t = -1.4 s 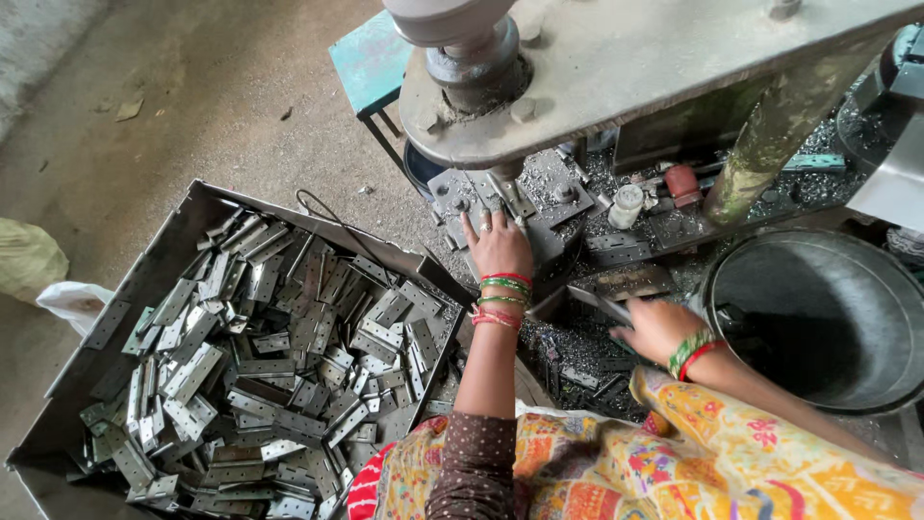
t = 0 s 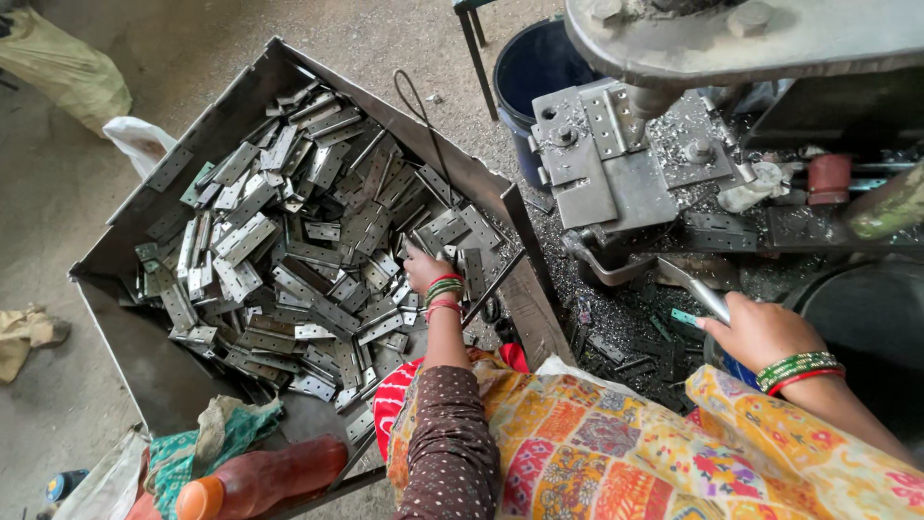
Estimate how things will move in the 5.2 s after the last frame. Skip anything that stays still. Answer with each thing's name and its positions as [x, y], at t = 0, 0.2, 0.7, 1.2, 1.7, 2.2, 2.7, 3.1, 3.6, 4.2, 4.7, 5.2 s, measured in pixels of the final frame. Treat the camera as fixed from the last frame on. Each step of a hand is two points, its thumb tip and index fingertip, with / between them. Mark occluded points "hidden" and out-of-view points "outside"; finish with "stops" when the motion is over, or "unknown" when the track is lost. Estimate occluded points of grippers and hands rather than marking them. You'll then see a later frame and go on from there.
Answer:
metal lever handle: [702, 293] [704, 291] [701, 292] [694, 282] [702, 303] [698, 312] [698, 309] [697, 290] [697, 287] [713, 286] stops
steel hinge with holes: [424, 244] [423, 252] [588, 174] [652, 195] [642, 167] [636, 165] [630, 163] [621, 144] [618, 131] [634, 151] [636, 187] [617, 182]
left hand: [431, 260]/[410, 249] [430, 254]/[408, 236] [580, 211]/[576, 180] [673, 235]/[642, 206] [656, 203]/[631, 196] [643, 205]/[624, 187] [640, 196]/[625, 194] [636, 188]/[619, 182] [633, 172]/[614, 174] [654, 205]/[639, 194] [649, 205]/[635, 196] [617, 225]/[599, 191]
right hand: [704, 322]/[734, 321] [707, 319]/[736, 315] [700, 321]/[728, 311] [698, 317]/[730, 306] [707, 331]/[736, 328] [703, 336]/[723, 331] [700, 336]/[727, 328] [702, 325]/[731, 320] [699, 324]/[730, 315] [715, 306]/[744, 293] [727, 295]/[760, 270] [718, 299]/[748, 270]

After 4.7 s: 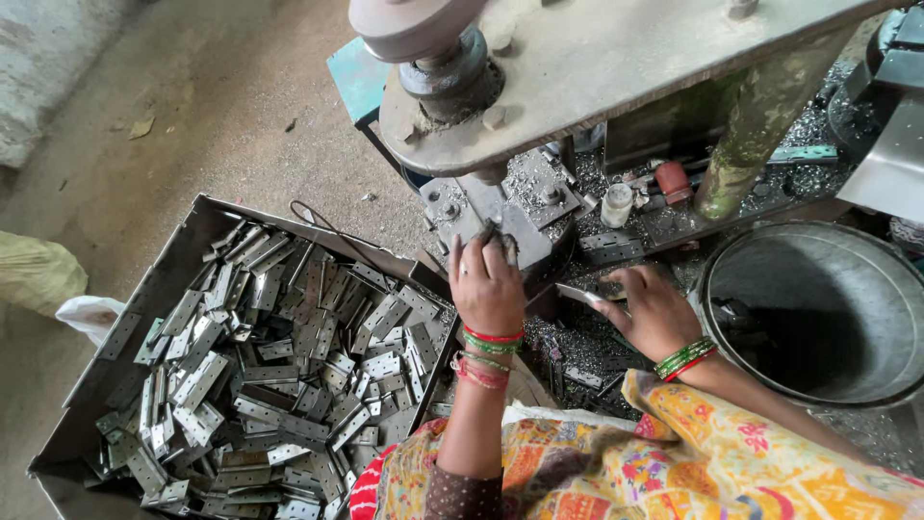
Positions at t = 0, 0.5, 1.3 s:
left hand: [510, 249]/[497, 245] [508, 268]/[486, 245] [529, 244]/[503, 240]
right hand: [598, 302]/[616, 275] [598, 307]/[613, 277] [598, 320]/[612, 295]

